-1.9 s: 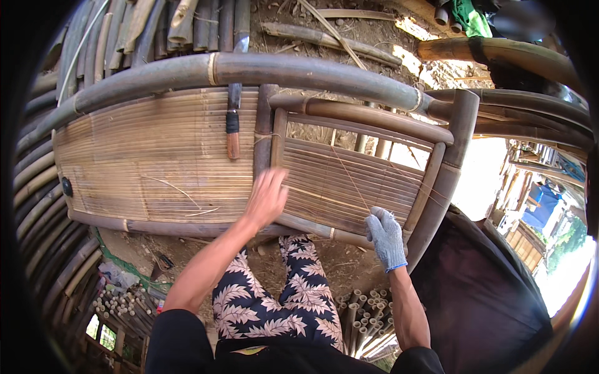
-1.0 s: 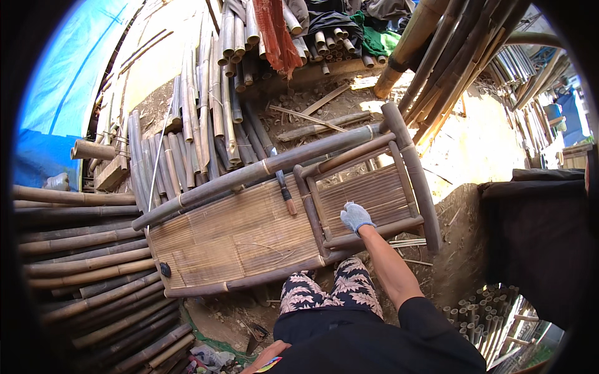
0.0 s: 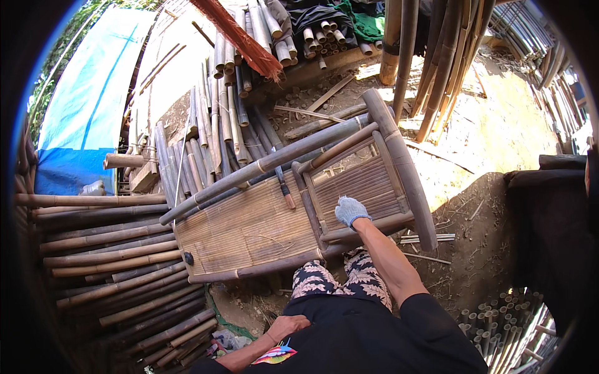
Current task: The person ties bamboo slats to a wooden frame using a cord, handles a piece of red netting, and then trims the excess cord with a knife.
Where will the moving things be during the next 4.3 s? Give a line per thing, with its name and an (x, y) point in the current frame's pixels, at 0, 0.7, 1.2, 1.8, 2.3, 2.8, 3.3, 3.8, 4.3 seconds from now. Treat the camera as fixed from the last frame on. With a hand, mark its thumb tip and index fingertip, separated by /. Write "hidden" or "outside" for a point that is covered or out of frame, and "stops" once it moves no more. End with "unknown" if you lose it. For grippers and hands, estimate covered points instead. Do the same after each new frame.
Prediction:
thin reddish-brown cord: hidden hidden (332, 176) (342, 185) (341, 185) (332, 178) (343, 176) (343, 177) (334, 179)
left hand: (306, 329)/(306, 327) (288, 216)/(288, 213) (318, 183)/(319, 181) (331, 180)/(328, 166) (333, 182)/(333, 180) (341, 187)/(341, 175) (336, 176)/(340, 175) (328, 175)/(331, 177) (330, 176)/(334, 179)
right hand: (338, 206)/(342, 206) (355, 197)/(356, 199) (350, 164)/(350, 172) (354, 194)/(360, 198) (353, 169)/(358, 170) (344, 183)/(344, 179) (346, 170)/(349, 170) (359, 160)/(367, 153) (338, 186)/(337, 183)

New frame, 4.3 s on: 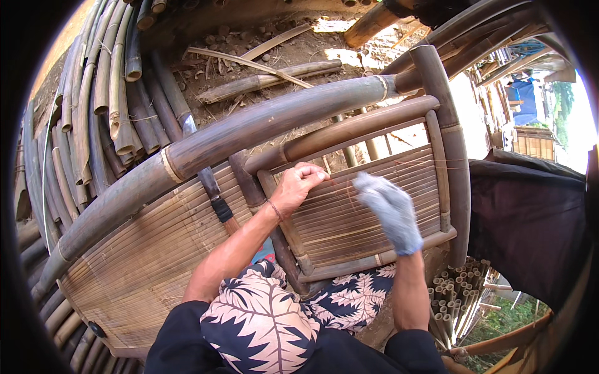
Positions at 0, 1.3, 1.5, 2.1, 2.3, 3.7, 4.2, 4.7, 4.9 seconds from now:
thin reddish-brown cord: (344, 185) (403, 179) (384, 182) (356, 187) (336, 178) (438, 223) (403, 197) (374, 167) (380, 175)
left hand: (326, 176)/(328, 181) (384, 184)/(379, 176) (431, 212)/(426, 202) (323, 179)/(320, 167) (327, 177)/(324, 164) (417, 171)/(420, 162) (409, 155)/(409, 147) (368, 151)/(371, 144) (380, 148)/(378, 145)
right hand: (369, 204)/(365, 198) (459, 174)/(478, 162) (396, 235)/(403, 192) (400, 219)/(415, 201) (341, 188)/(352, 185) (466, 284)/(475, 282) (465, 198)/(462, 186) (388, 144)/(390, 142) (390, 146)/(390, 146)

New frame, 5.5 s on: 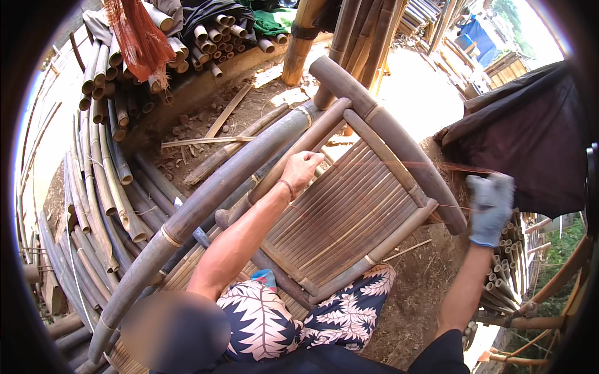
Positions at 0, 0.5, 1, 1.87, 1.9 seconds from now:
thin reddish-brown cord: (402, 165) (358, 175) (353, 171) (393, 176) (396, 176)
left hand: (323, 156)/(323, 161) (331, 170)/(330, 176) (331, 170)/(333, 169) stops
right hand: (490, 187)/(486, 186) (381, 185)/(390, 167) (379, 155)/(368, 154) (465, 173)/(462, 153) (458, 172)/(451, 156)

